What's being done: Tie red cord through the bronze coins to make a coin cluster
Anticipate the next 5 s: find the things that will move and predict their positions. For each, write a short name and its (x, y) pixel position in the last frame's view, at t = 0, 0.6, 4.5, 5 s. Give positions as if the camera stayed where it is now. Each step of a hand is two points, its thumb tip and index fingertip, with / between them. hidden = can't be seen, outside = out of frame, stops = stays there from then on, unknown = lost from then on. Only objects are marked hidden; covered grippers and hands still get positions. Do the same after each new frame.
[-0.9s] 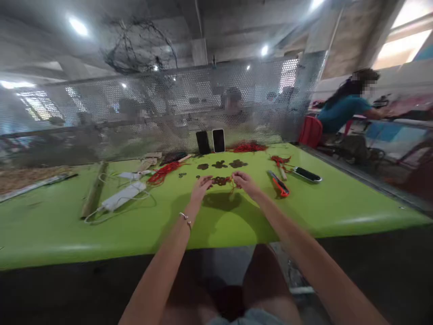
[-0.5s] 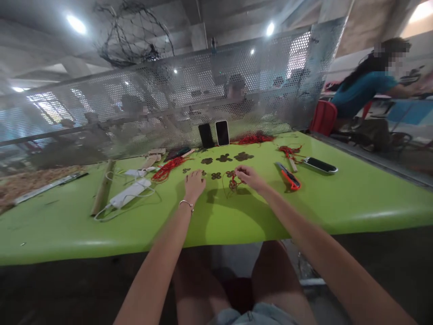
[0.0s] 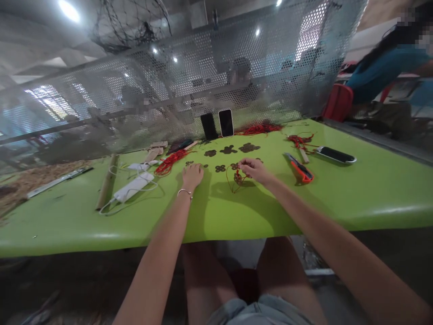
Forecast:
bronze coin cluster with red cord: (238, 178) (231, 184) hidden hidden
right hand: (240, 167)/(239, 169) (230, 178)/(230, 181) unknown

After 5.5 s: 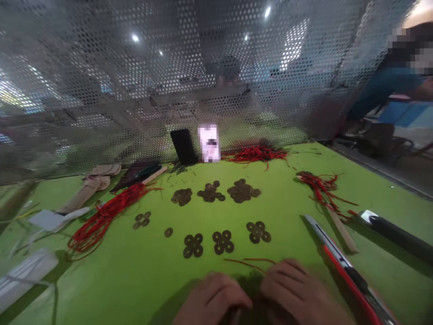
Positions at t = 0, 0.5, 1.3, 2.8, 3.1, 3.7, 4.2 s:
bronze coin cluster with red cord: (254, 280) (240, 284) (242, 291) (234, 293) (237, 306) (239, 309) (240, 311)
right hand: (267, 292)/(262, 299) (261, 290)/(255, 286) (280, 304)/(272, 304) (240, 299)/(245, 304) (241, 308)/(245, 313) (247, 312)/(247, 321) (248, 319)/(248, 321)

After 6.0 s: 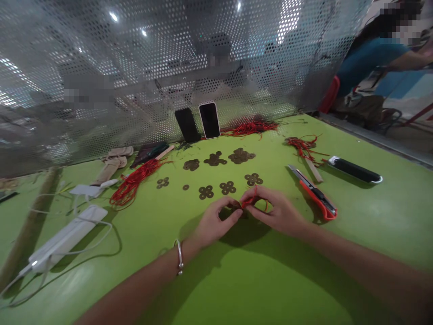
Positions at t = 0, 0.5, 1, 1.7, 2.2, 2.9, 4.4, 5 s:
bronze coin cluster with red cord: (242, 206) (240, 204) (239, 205) (238, 205) (238, 205) (237, 206) (230, 222) (232, 221)
left hand: (243, 212)/(242, 211) (240, 209)/(239, 209) (239, 210)/(240, 206) (239, 211)/(240, 206) (239, 210)/(239, 205) (239, 206)/(240, 205) (232, 216)/(232, 218) (235, 213)/(235, 215)
right hand: (248, 208)/(242, 205) (246, 202)/(247, 199) (245, 206)/(247, 203) (244, 205)/(246, 203) (245, 206)/(246, 202) (241, 208)/(239, 206) (250, 201)/(253, 209) (293, 188)/(283, 188)

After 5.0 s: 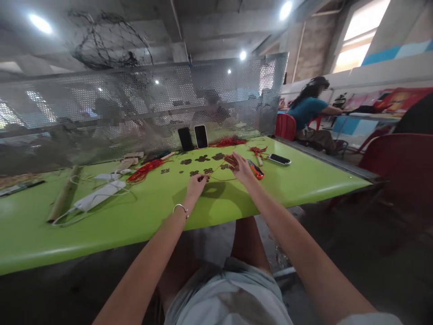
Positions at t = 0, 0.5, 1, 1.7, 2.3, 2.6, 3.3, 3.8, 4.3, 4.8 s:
right hand: (231, 153)/(230, 157) (230, 152)/(230, 158) (230, 152)/(230, 158) (221, 163)/(221, 163) (207, 175)/(209, 175) (208, 177)/(210, 176) (209, 181)/(209, 179) (211, 175)/(211, 174) (211, 179)/(211, 178) (213, 178)/(214, 180)

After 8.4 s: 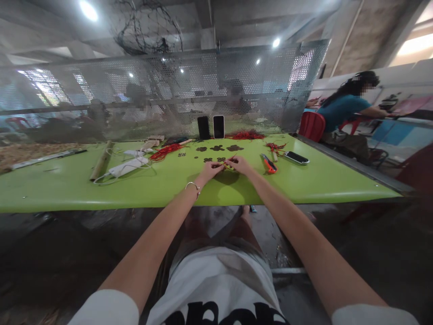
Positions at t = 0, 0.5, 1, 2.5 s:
left hand: (227, 166)/(225, 169) (229, 171)/(228, 173) (229, 170)/(228, 173) (216, 158)/(218, 162)
right hand: (225, 161)/(226, 163) (237, 146)/(236, 150) (237, 146)/(235, 151) (222, 171)/(229, 172)

